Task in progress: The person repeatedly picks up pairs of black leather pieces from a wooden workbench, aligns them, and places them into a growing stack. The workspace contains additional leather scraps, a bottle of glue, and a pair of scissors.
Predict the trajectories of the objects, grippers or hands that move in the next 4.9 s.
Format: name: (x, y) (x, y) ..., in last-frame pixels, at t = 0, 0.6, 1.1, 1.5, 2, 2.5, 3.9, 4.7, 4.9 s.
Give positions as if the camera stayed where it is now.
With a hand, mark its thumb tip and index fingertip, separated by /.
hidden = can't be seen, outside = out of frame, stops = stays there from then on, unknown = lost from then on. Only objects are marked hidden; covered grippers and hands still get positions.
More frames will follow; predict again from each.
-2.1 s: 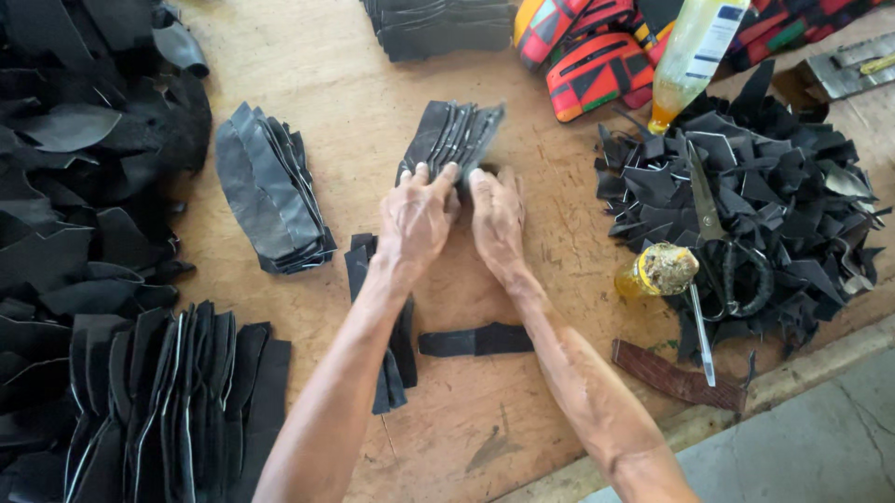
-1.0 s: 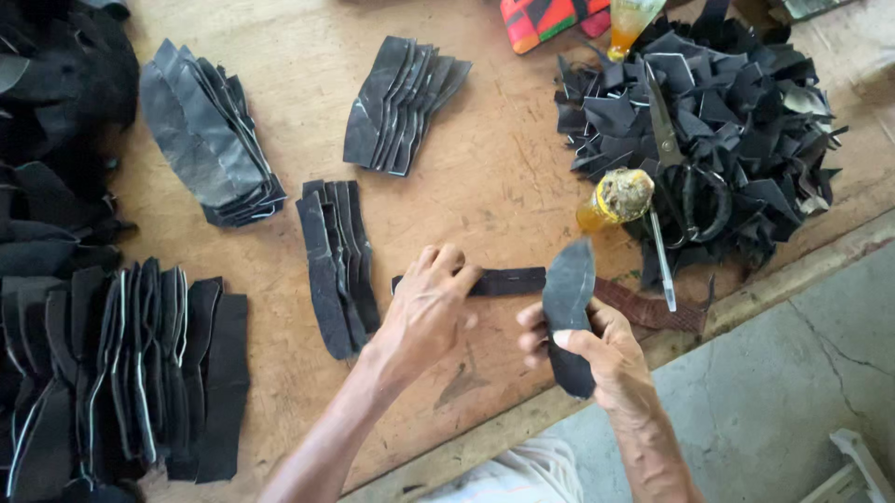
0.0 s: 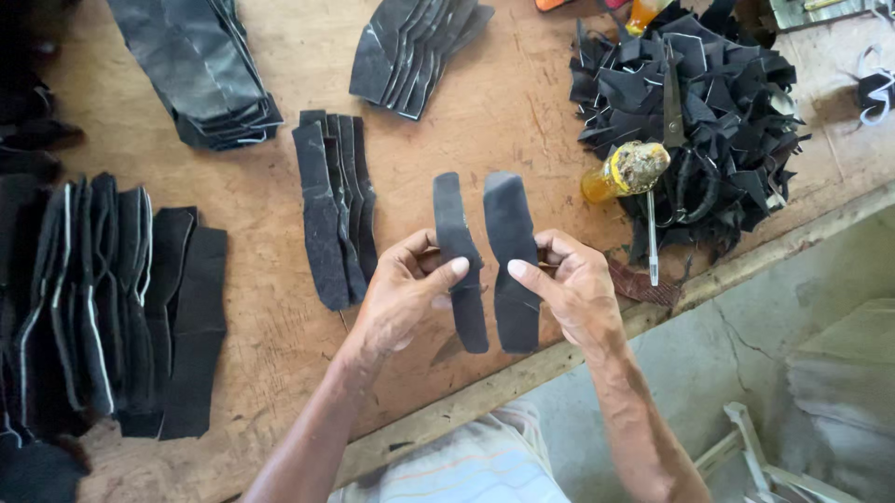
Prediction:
wide black leather piece: (513, 260) (492, 256) (483, 253) (483, 252) (483, 253) (486, 268) (487, 263) (487, 263) (487, 271)
narrow black leather strip: (460, 261) (432, 263) (424, 261) stops
left hand: (466, 264)/(468, 247) (457, 264)/(456, 241) (453, 261)/(453, 238) (454, 262)/(453, 238) (456, 263)/(454, 241) (462, 274)/(461, 247) (456, 262)/(456, 239) (455, 262)/(455, 238) (461, 268)/(462, 244)
right hand: (515, 270)/(515, 250) (490, 263)/(494, 240) (484, 261)/(490, 240) (483, 259)/(490, 240) (480, 263)/(488, 245) (484, 270)/(480, 243) (478, 254)/(480, 232) (478, 254)/(479, 232) (478, 262)/(478, 240)

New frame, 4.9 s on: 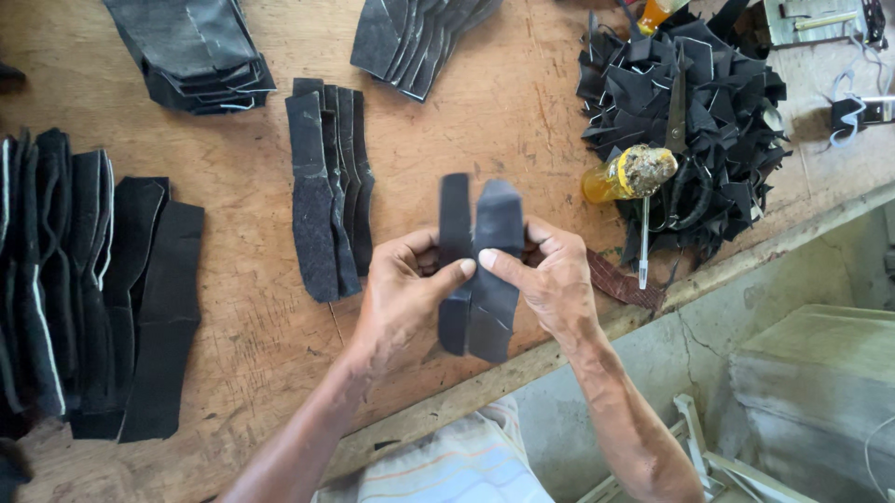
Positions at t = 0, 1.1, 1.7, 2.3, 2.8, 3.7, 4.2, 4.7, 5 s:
wide black leather piece: (496, 271) (498, 285) (501, 301) (496, 296) (495, 308) stops
narrow black leather strip: (454, 263) (457, 283) (460, 296) (456, 293) (458, 307) (454, 313) stops
left hand: (472, 267)/(472, 241) (468, 267)/(469, 240) (472, 270)/(477, 242) (468, 268)/(471, 244) (468, 265)/(471, 234) (464, 260)/(465, 228) (458, 251)/(461, 228) stops

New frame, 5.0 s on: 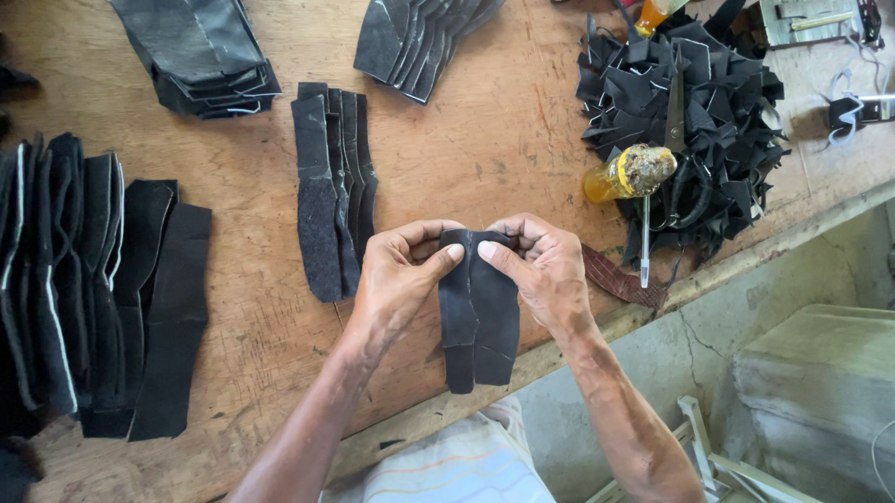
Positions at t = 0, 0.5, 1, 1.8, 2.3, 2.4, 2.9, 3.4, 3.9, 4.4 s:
wide black leather piece: (495, 307) (497, 305) (497, 304) (500, 303) (504, 301) (504, 299) (507, 302) (505, 300) (505, 301) (506, 286)
narrow black leather strip: (457, 310) (458, 307) (458, 306) (462, 305) (464, 306) (466, 304) (470, 305) (469, 307) (468, 306) (476, 301)
right hand: (486, 248)/(487, 236) (486, 246)/(486, 232) (487, 243)/(486, 232) (485, 244)/(483, 231) (486, 237)/(481, 234) (486, 237)/(481, 232) (485, 242)/(480, 233) (478, 246)/(478, 239) (487, 257)/(483, 237) (529, 305)/(508, 260)

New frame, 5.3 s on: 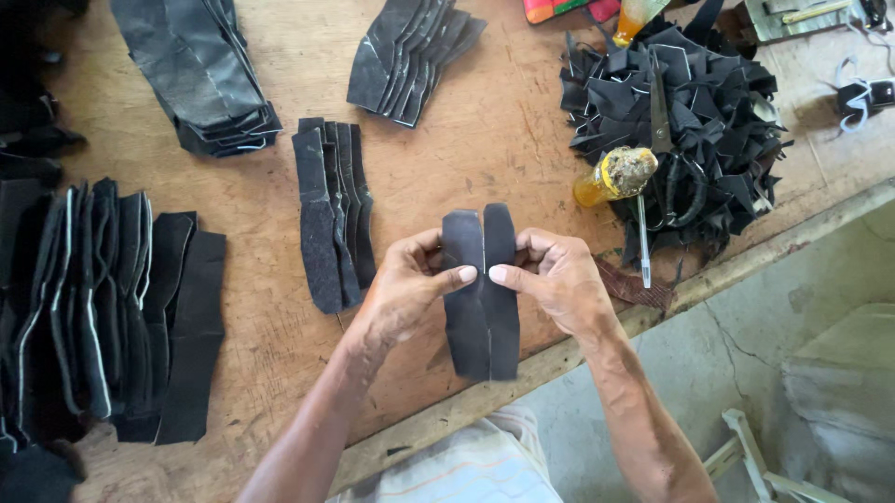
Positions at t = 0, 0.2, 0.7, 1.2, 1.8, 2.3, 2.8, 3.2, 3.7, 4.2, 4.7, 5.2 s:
wide black leather piece: (466, 293) (462, 293) (455, 291) (456, 286) (453, 286) (456, 287) (449, 282) (444, 289) (449, 290) (450, 297) (443, 296) (441, 294)
narrow black leather strip: (502, 291) (499, 290) (493, 287) (492, 283) (491, 281) (491, 282) (484, 280) (479, 287) (482, 288) (486, 296) (476, 295) (473, 291)
left hand: (475, 274)/(477, 241) (470, 269)/(471, 242) (463, 267)/(461, 236) (463, 265)/(458, 237) (462, 261)/(458, 236) (455, 251)/(462, 235) (464, 255)/(461, 232) (461, 253)/(457, 230) (464, 259)/(465, 234) (461, 257)/(462, 227) (458, 250)/(455, 225) (445, 231)/(448, 220)
right hand: (496, 274)/(494, 255) (491, 272)/(493, 253) (489, 270)/(490, 241) (488, 270)/(487, 234) (487, 257)/(489, 234) (506, 242)/(494, 239) (484, 263)/(484, 246) (482, 259)/(479, 252) (484, 256)/(486, 239) (483, 254)/(481, 234) (473, 250)/(472, 234) (467, 245)/(464, 229)

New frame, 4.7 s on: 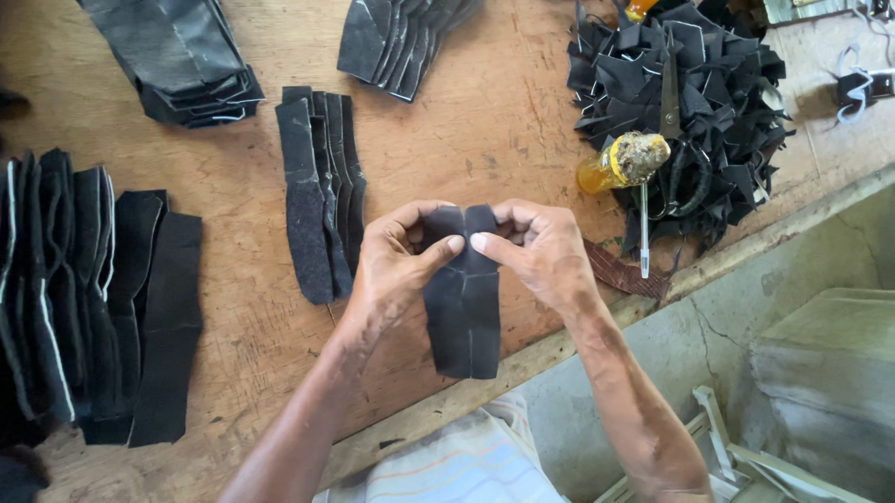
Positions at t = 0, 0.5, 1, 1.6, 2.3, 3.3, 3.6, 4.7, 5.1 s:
wide black leather piece: (445, 291) (443, 290) (439, 283) (445, 291) (446, 294) (446, 299) (446, 299) (454, 305) (454, 311)
narrow black leather strip: (481, 291) (478, 287) (474, 282) (482, 290) (483, 294) (483, 299) (483, 299) (490, 304) (491, 310)
left hand: (463, 243)/(460, 214) (450, 222)/(453, 209) (436, 207)/(447, 205) (445, 223)/(452, 210) (451, 227)/(455, 212) (456, 234)/(458, 217) (457, 236)/(459, 219) (460, 241)/(468, 234) (463, 248)/(471, 234)

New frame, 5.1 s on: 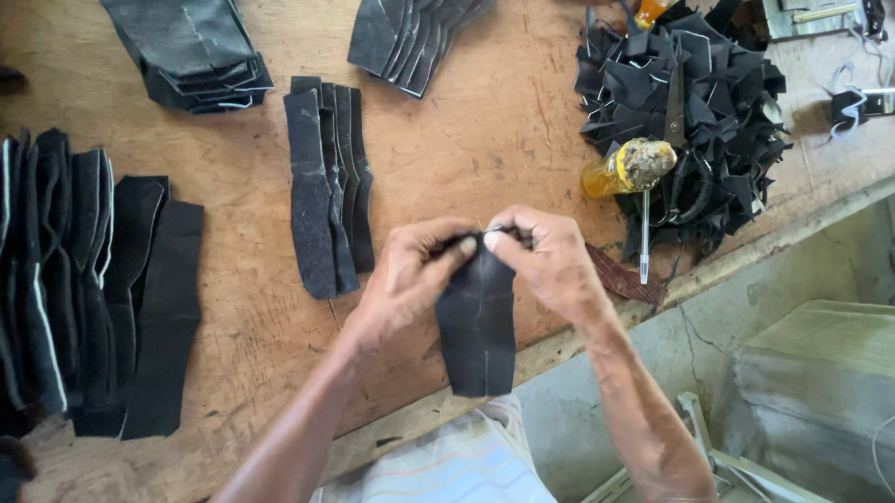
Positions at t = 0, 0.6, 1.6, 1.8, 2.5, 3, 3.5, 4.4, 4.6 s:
wide black leather piece: (460, 310) (466, 313) (468, 304) (467, 309) (479, 279) (482, 264) (449, 245) outside outside
narrow black leather strip: (498, 310) (502, 313) (507, 301) (504, 308) (518, 276) (523, 265) (491, 245) outside outside
left hand: (472, 248)/(480, 234) (477, 246)/(483, 248) (471, 254)/(479, 232) (475, 256)/(481, 235) (471, 239)/(473, 219) (492, 274)/(489, 214) (468, 254)/(471, 223) (188, 111)/(195, 102) (249, 128)/(234, 100)
right hand: (491, 241)/(488, 240) (495, 245)/(493, 245) (493, 253)/(488, 239) (486, 255)/(485, 244) (505, 260)/(504, 245) (514, 264)/(521, 248) (491, 255)/(497, 233) outside outside

